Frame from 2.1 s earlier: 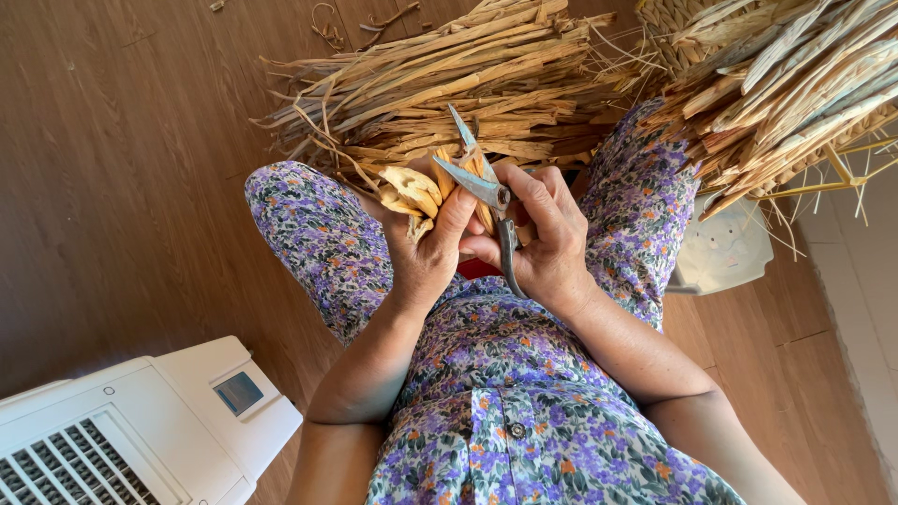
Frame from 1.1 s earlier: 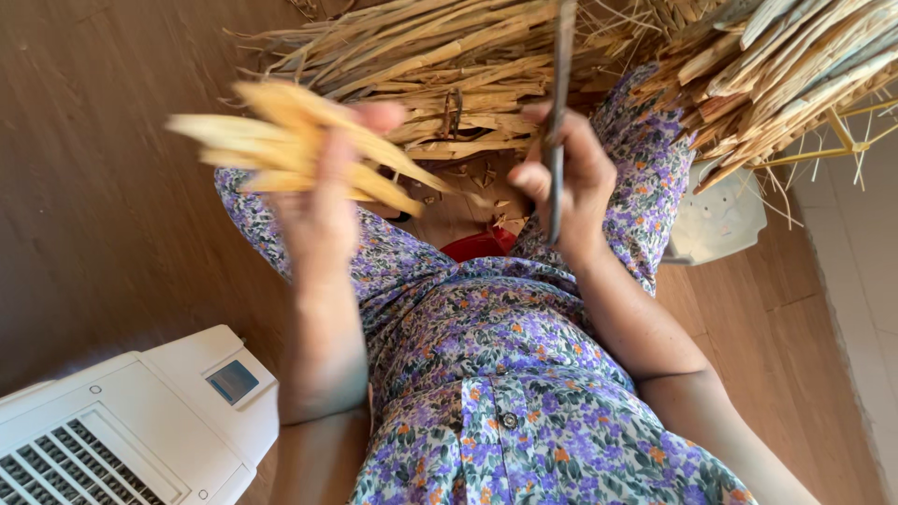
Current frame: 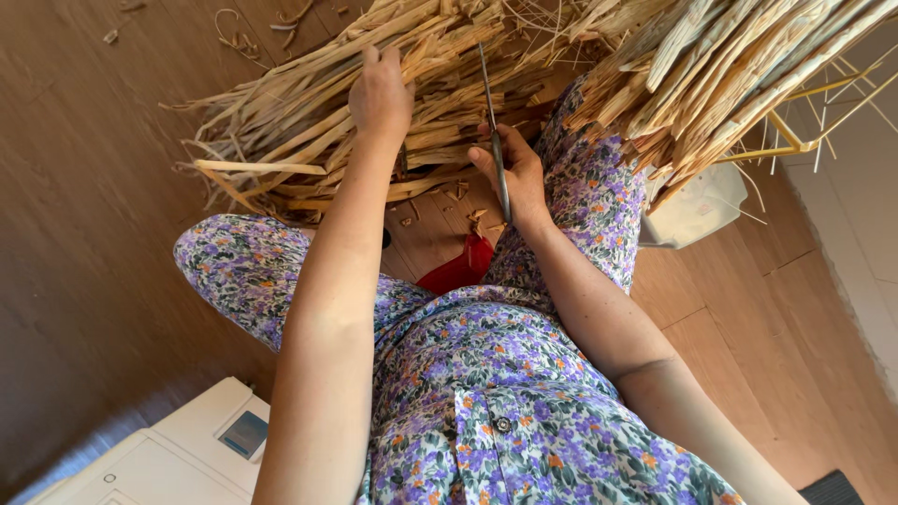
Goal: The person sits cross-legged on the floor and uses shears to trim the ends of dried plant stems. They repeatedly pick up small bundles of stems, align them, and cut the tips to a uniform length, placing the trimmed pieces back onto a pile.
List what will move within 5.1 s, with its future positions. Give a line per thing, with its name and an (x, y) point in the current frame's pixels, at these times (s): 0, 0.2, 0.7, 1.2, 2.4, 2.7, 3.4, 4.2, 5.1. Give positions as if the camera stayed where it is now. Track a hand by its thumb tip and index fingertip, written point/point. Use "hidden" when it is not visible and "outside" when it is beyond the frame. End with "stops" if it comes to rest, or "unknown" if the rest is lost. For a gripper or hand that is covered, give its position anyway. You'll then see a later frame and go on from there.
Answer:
metal shears: (495, 136) (496, 134) (462, 195) (440, 219) (430, 236) (430, 239) (419, 250) (428, 243) (439, 241)
small bundle of dried stems: (351, 112) (374, 84) (351, 211) (339, 252) (320, 259) (296, 316) (308, 270) (353, 253) (369, 248)
left hand: (410, 83)/(391, 56) (398, 80)/(383, 68) (371, 212)/(354, 217) (359, 243)/(342, 237) (362, 246)/(346, 238) (336, 279)/(316, 272) (346, 257)/(338, 241) (387, 248)/(388, 238) (403, 251)/(399, 241)
right hand: (471, 150)/(485, 127) (471, 154)/(487, 125) (430, 242)/(444, 173) (412, 265)/(416, 210) (408, 278)/(404, 219) (407, 287)/(414, 212) (415, 325)/(423, 224) (413, 312)/(432, 222) (425, 309)/(441, 214)

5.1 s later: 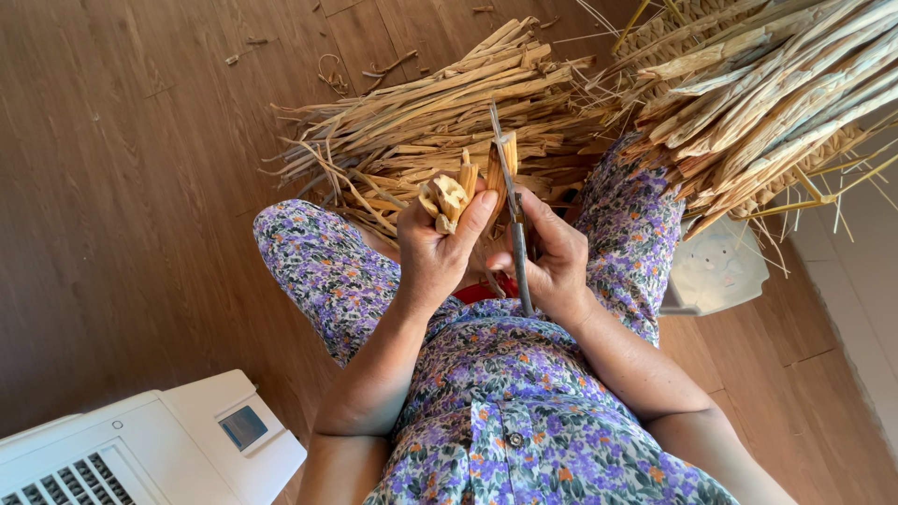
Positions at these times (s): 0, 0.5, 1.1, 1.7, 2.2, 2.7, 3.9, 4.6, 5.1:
metal shears: (512, 206) (552, 167) (565, 154) (549, 136) (549, 144) (572, 152) (514, 206) (522, 212) (549, 194)
small bundle of dried stems: (457, 194) (319, 223) (257, 13) (454, 78) (473, 66) (473, 164) (435, 198) (461, 207) (380, 218)
left hand: (487, 199)/(483, 194) (360, 201)/(351, 190) (299, 32)/(284, 32) (500, 57)/(490, 49) (507, 63)/(495, 39) (497, 176)/(488, 164) (474, 204)/(472, 196) (498, 218)/(499, 208) (411, 205)/(402, 189)
right hand: (488, 265)/(517, 186) (523, 212)/(539, 163) (547, 163)/(551, 148) (536, 142)/(541, 134) (533, 152)/(539, 141) (538, 187)/(559, 147) (482, 258)/(516, 185) (484, 264)/(520, 193) (512, 231)/(533, 183)

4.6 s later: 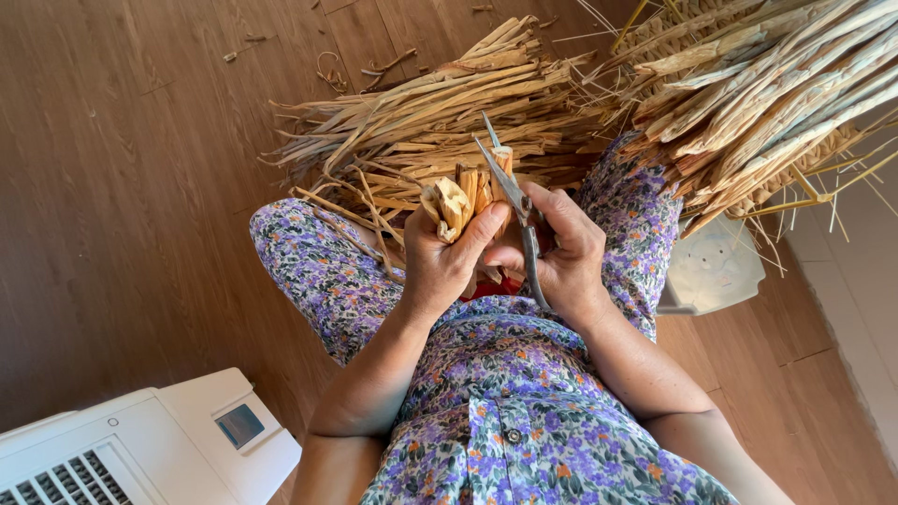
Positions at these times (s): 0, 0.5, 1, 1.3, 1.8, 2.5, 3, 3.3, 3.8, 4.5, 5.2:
metal shears: (522, 206) (549, 188) (557, 153) (556, 151) (551, 133) (543, 140) (579, 192) (677, 242) (682, 215) (554, 187) (531, 207)
small bundle of dried stems: (460, 201) (378, 210) (171, 197) (320, 38) (413, 66) (481, 16) (494, 141) (514, 212) (528, 222) (451, 178) (443, 198)
left hand: (498, 212)/(499, 202) (409, 197)/(400, 181) (100, 137)/(62, 124) outside (461, 31)/(457, 17) (492, 28)/(480, 9) (513, 147)/(500, 123) (523, 229)/(523, 184) (554, 243)/(532, 205) (490, 192)/(487, 172) (495, 200)/(486, 184)
right hand: (483, 259)/(520, 187) (511, 226)/(533, 177) (530, 170)/(541, 153) (534, 164)/(543, 152) (529, 142)/(538, 134) (523, 150)/(533, 141) (539, 188)/(562, 144) (576, 263)/(623, 197) (569, 232)/(625, 185) (514, 247)/(549, 159) (500, 263)/(525, 181)

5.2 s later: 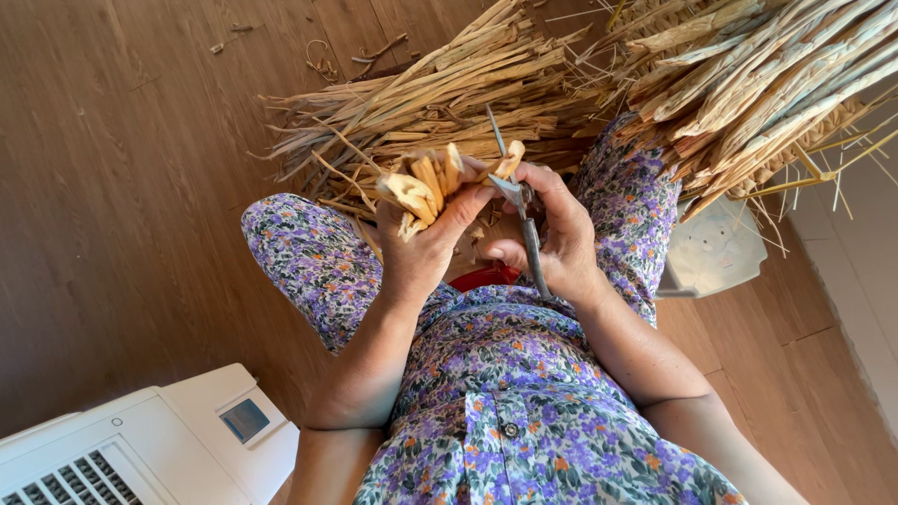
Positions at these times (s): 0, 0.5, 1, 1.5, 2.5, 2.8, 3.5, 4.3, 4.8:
metal shears: (519, 196) (608, 170) (537, 167) (505, 179) (515, 196) (575, 141) (559, 121) (545, 133) (558, 139)
small bundle of dried stems: (428, 189) (472, 199) (434, 170) (436, 172) (445, 179) (347, 193) (470, 16) (460, 41) (431, 76)
left hand: (481, 190)/(471, 174) (509, 206)/(486, 193) (473, 181)/(471, 167) (475, 177)/(472, 171) (487, 187)/(475, 175) (387, 181)/(376, 160) (504, 6)/(492, 1) (487, 48)/(483, 43) (463, 83)/(458, 75)
right hand: (489, 254)/(512, 169) (523, 201)/(564, 150) (488, 217)/(525, 140) (465, 232)/(506, 158) (480, 234)/(506, 186) (540, 174)/(541, 160) (538, 123)/(538, 126) (521, 137)/(533, 125) (528, 150)/(536, 138)

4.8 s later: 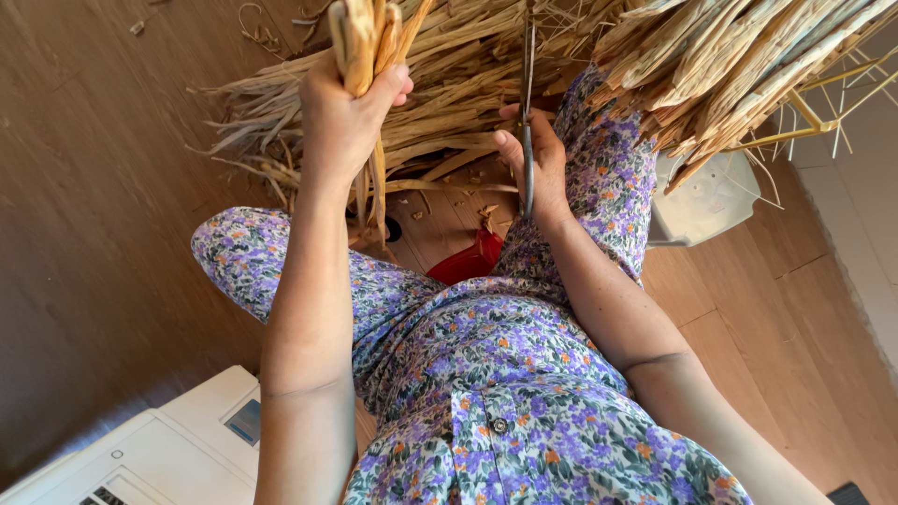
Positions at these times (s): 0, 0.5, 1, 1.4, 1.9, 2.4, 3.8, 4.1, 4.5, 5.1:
metal shears: (526, 115) (523, 106) (507, 115) (497, 131) (501, 142) (461, 181) (421, 210) (390, 321) (414, 305) (426, 255)
small bundle of dried stems: (365, 63) (418, 33) (397, 36) (373, 102) (325, 121) (357, 89) (233, 128) (304, 127) (260, 124) (207, 141)
left hand: (405, 68)/(398, 56) (455, 34)/(443, 14) (430, 45)/(420, 19) (405, 120)/(396, 90) (363, 132)/(349, 108) (388, 104)/(369, 82) (282, 117)/(273, 108) (340, 117)/(327, 96) (292, 91)/(290, 61) (238, 106)/(237, 86)
right hand: (493, 133)/(502, 114) (500, 110)/(503, 107) (479, 127)/(490, 101) (465, 165)/(482, 119) (467, 176)/(483, 149) (438, 199)/(447, 183) (416, 220)/(417, 190) (396, 303)/(374, 286) (404, 286)/(396, 270) (413, 258)/(411, 225)

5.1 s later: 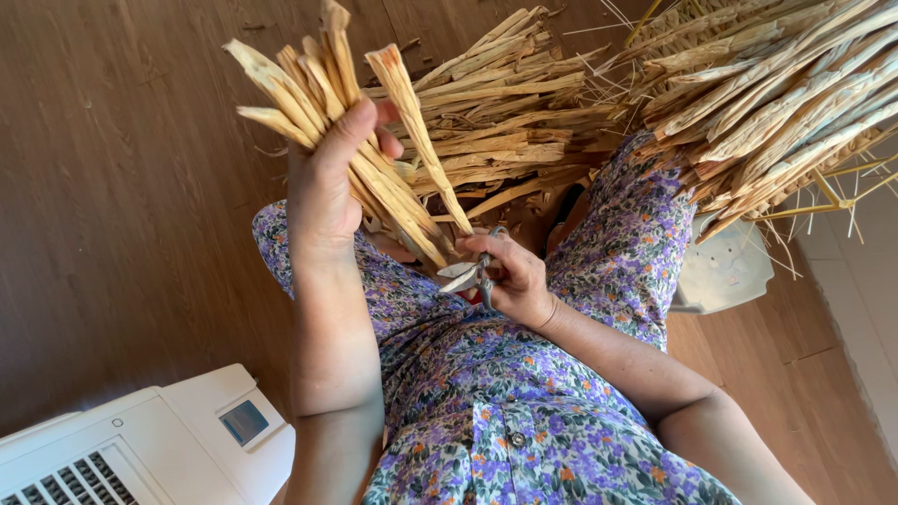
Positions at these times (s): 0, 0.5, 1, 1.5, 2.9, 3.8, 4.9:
metal shears: (477, 272) (559, 207) (579, 152) (494, 204) (507, 209) (563, 178) hidden
small bundle of dried stems: (337, 133) (392, 160) (445, 186) (418, 180) (432, 175) (491, 200) (615, 171)
left hand: (373, 108)/(370, 95) (435, 171)/(436, 145) (485, 209)/(476, 173) (461, 189)/(446, 157) (471, 187)/(460, 157) (522, 214)/(514, 193) (453, 197)/(457, 177)
right hand: (463, 274)/(469, 241) (502, 228)/(525, 184) (505, 200)/(536, 148) (461, 259)/(492, 184) (480, 250)/(494, 200) (548, 226)/(567, 156) unknown

